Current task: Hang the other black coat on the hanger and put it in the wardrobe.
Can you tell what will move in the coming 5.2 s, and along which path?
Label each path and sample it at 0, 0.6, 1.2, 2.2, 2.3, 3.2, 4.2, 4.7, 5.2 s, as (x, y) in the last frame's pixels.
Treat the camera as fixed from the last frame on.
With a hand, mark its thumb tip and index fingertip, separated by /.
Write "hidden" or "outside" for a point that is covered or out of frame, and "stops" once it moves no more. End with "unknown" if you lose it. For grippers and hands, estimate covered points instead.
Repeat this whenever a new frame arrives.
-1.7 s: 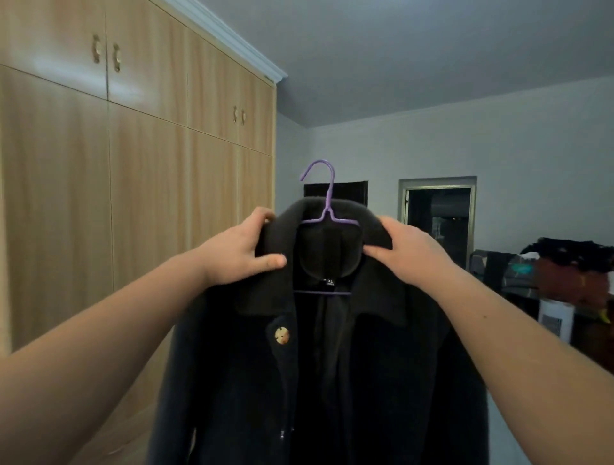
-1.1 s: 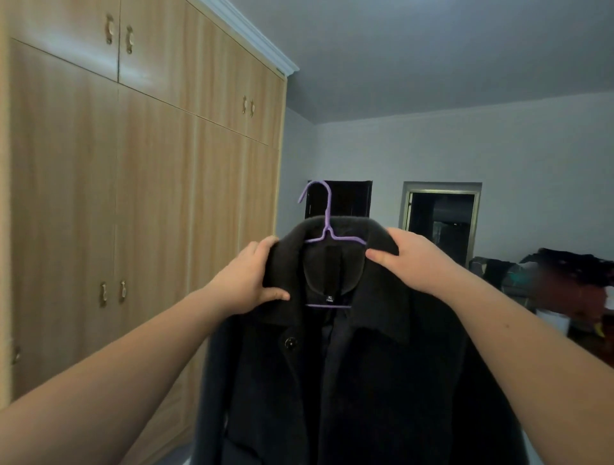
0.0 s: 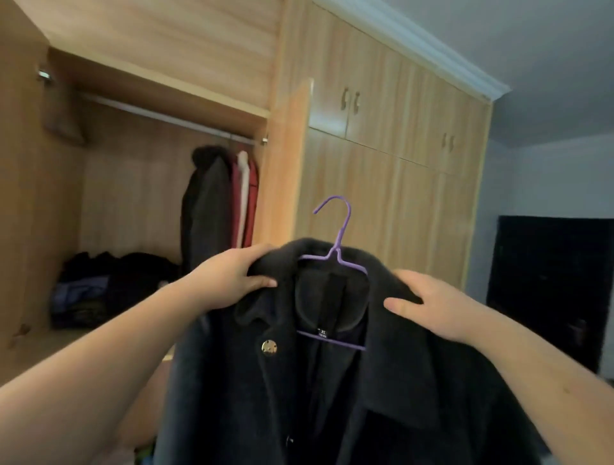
black coat with gold buttons: (321, 383) (150, 311) (164, 236) (216, 180) (216, 178) (211, 199) (194, 228) stops
purple clothes hanger: (337, 249) (157, 213) (166, 176) (199, 137) (199, 137) (188, 148) hidden hidden hidden
left hand: (276, 284)/(281, 255) (112, 237)/(115, 213) (138, 197)/(134, 173) (173, 156)/(170, 141) (174, 157)/(173, 142) (166, 176)/(165, 161) (134, 243)/(132, 230) (142, 253)/(139, 241) (120, 279)/(113, 268)
right hand: (382, 300)/(376, 283) (172, 244)/(193, 236) (182, 190)/(191, 179) (207, 143)/(214, 143) (206, 144)/(214, 143) (193, 155)/(201, 146) (144, 255)/(140, 245) (147, 258)/(143, 249) (131, 280)/(125, 272)

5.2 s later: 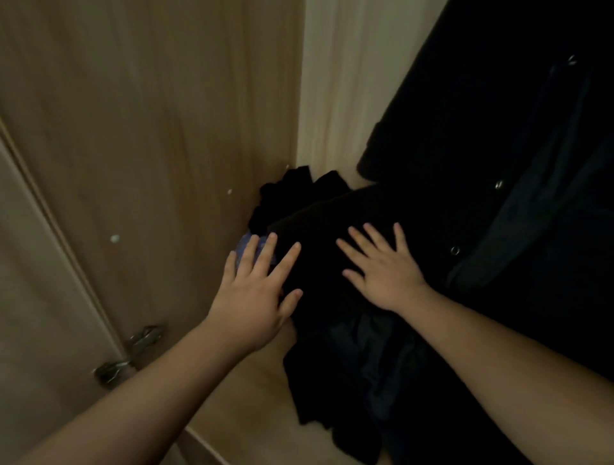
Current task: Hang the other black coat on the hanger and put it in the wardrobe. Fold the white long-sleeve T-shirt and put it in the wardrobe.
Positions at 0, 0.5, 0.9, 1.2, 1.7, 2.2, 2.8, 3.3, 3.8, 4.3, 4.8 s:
left hand: (299, 289)/(295, 241) (237, 413)/(243, 341) outside unknown
right hand: (344, 267)/(341, 236) (316, 386)/(336, 340) outside unknown

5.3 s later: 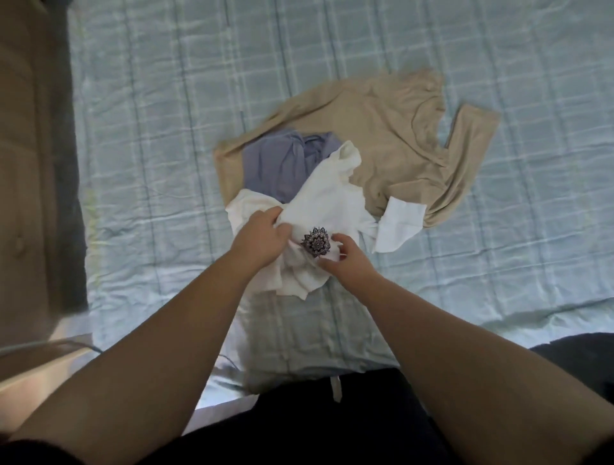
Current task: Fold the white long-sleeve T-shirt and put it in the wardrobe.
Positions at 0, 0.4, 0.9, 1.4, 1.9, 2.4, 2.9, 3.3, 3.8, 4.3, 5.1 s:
white long-sleeve T-shirt: (312, 225) (291, 235) (295, 239) (338, 260) (552, 392) outside hidden hidden hidden (383, 230) (333, 181)
left hand: (288, 224)/(287, 222) (227, 248)/(218, 246) (255, 255)/(259, 224) (318, 224)/(340, 195) (534, 324)/(550, 325) outside unknown
right hand: (317, 261)/(327, 240) (304, 288)/(283, 283) (321, 253)/(341, 220) (389, 274)/(376, 246) outside outside unknown

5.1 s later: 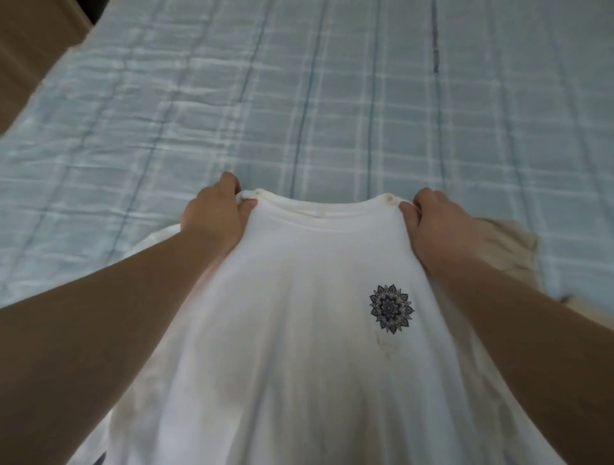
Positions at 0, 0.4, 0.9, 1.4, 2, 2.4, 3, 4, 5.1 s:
white long-sleeve T-shirt: (317, 360) (305, 438) outside outside outside outside outside outside outside
left hand: (250, 197)/(235, 195) (257, 294)/(263, 243) outside/(451, 449) outside outside outside outside outside (455, 397)/(448, 308)
right hand: (407, 200)/(419, 213) (471, 372)/(472, 331) outside outside outside outside outside outside outside

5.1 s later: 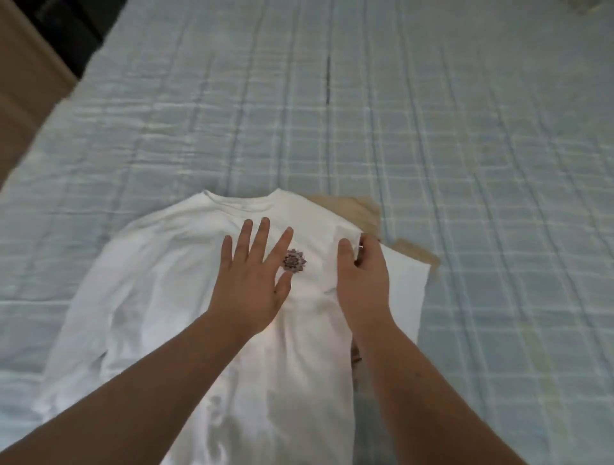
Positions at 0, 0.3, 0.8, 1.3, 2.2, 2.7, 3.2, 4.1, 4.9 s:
white long-sleeve T-shirt: (245, 340) (190, 321) (206, 321) (220, 300) (227, 305) (212, 322) (212, 322) (39, 321) (31, 328)
left hand: (286, 271)/(285, 232) (169, 250)/(169, 215) (120, 274)/(114, 237) (224, 244)/(233, 218) (182, 224)/(173, 232) (107, 265)/(102, 249) (34, 370)/(35, 364) outside outside
right hand: (348, 240)/(345, 253) (213, 216)/(216, 225) (172, 254)/(166, 250) (297, 257)/(288, 244) (314, 251)/(327, 231) (242, 253)/(257, 229) (84, 345)/(44, 331) (5, 307)/(2, 299) (8, 364)/(18, 321)

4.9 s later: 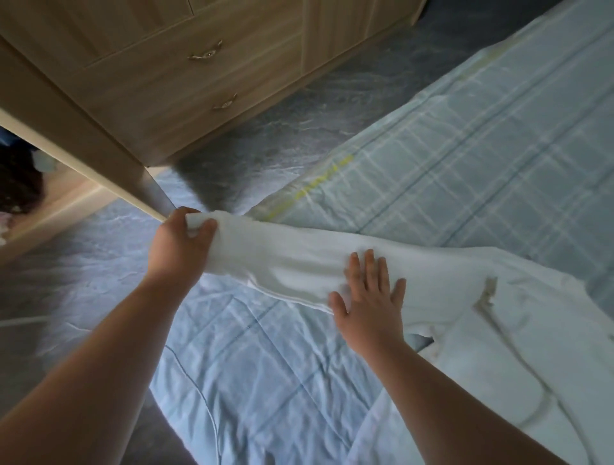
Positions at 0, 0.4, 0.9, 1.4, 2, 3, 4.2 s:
white long-sleeve T-shirt: (508, 383) (604, 462) outside outside outside outside outside
left hand: (212, 219)/(206, 218) (443, 242)/(435, 221) outside outside outside outside outside
right hand: (337, 292)/(357, 257) (470, 337)/(504, 298) outside outside outside outside outside

